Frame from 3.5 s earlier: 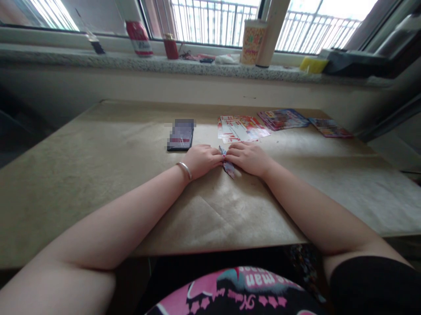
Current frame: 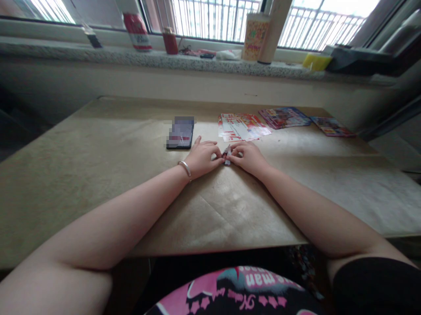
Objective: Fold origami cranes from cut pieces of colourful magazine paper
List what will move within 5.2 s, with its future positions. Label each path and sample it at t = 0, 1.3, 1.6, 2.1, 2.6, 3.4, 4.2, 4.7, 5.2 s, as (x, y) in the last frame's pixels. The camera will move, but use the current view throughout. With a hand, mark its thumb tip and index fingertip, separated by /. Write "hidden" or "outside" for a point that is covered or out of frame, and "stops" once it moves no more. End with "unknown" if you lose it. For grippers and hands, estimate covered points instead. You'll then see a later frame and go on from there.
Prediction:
left hand: (223, 161)/(219, 160) (223, 160)/(224, 159) (222, 161)/(224, 160) (226, 162)/(223, 160) (225, 160)/(228, 149) (219, 155)/(222, 152) (224, 158)/(221, 160) (222, 155)/(226, 152) (224, 157)/(225, 155)

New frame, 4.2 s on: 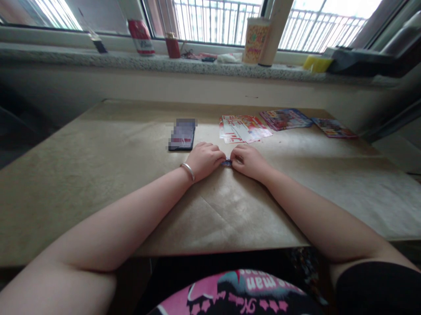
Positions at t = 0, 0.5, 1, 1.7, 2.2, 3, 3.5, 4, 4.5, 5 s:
folded magazine-paper crane: (226, 163) (226, 161) (226, 159) (226, 162) (228, 162) (227, 154) (225, 153) (226, 153) (227, 158) (227, 160)
left hand: (225, 160)/(222, 161) (224, 157)/(227, 154) (225, 159)/(226, 156) (225, 162)/(225, 161) (225, 161)/(224, 164) (221, 156)/(223, 156) (225, 155)/(226, 154) (224, 154)/(225, 153) (226, 158)/(225, 159) (224, 167)/(226, 169)
right hand: (233, 161)/(231, 163) (231, 157)/(232, 160) (229, 160)/(229, 157) (230, 162)/(231, 162) (231, 162)/(232, 164) (226, 159)/(231, 152) (230, 155)/(230, 155) (230, 155)/(228, 149) (230, 157)/(230, 159) (232, 167)/(230, 169)

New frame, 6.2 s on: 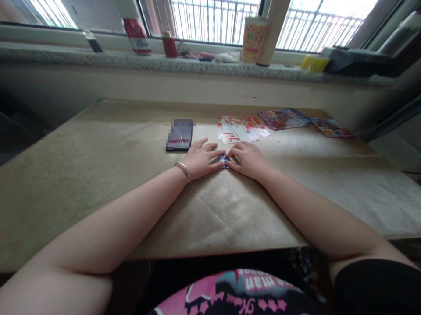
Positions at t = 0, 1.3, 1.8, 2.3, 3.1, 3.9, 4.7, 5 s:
left hand: (224, 163)/(223, 152) (223, 157)/(223, 156) (226, 160)/(221, 163) (226, 163)/(223, 164) (229, 165)/(222, 163) (227, 168)/(224, 168) (230, 165)/(225, 168) (231, 168)/(223, 172)
right hand: (226, 163)/(227, 158) (223, 162)/(228, 164) (226, 156)/(228, 155) (225, 158)/(226, 153) (226, 161)/(227, 157) (228, 164)/(230, 161) (235, 162)/(234, 163) (235, 163)/(235, 164)

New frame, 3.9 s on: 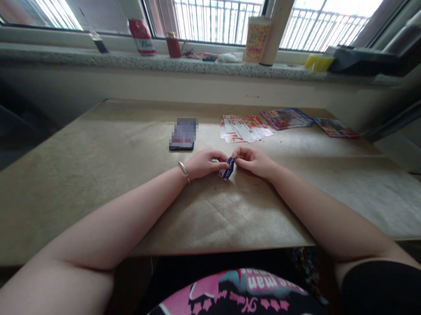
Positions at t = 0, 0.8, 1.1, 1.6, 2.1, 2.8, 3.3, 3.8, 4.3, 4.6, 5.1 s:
folded magazine-paper crane: (228, 168) (228, 166) (228, 168) (228, 170) (227, 170) (226, 165) (224, 161) (223, 160) stops
left hand: (231, 167)/(228, 168) (234, 164)/(228, 167) (235, 167)/(227, 171) (234, 169)/(227, 173) (234, 170)/(229, 171) (234, 163)/(227, 166) (234, 160)/(229, 160) (233, 158)/(226, 160) (231, 157)/(227, 158) (229, 157)/(225, 158) (232, 153)/(226, 156)

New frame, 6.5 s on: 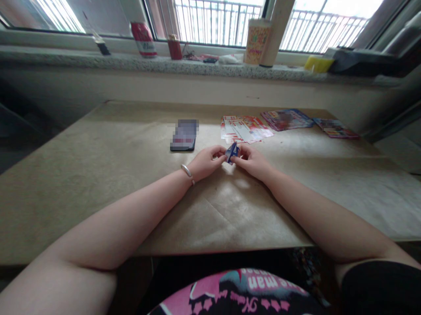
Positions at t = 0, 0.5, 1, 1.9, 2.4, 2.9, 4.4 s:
left hand: (228, 158)/(229, 158) (226, 158)/(228, 160) (225, 155)/(223, 154) (226, 150)/(221, 150) (231, 150)/(224, 149) (229, 147)/(221, 151) (229, 151)/(224, 157)
right hand: (229, 158)/(236, 158) (236, 147)/(238, 153) (232, 151)/(238, 153) (231, 150)/(236, 152) (232, 150)/(239, 151) (237, 143)/(245, 147) (229, 154)/(229, 155)

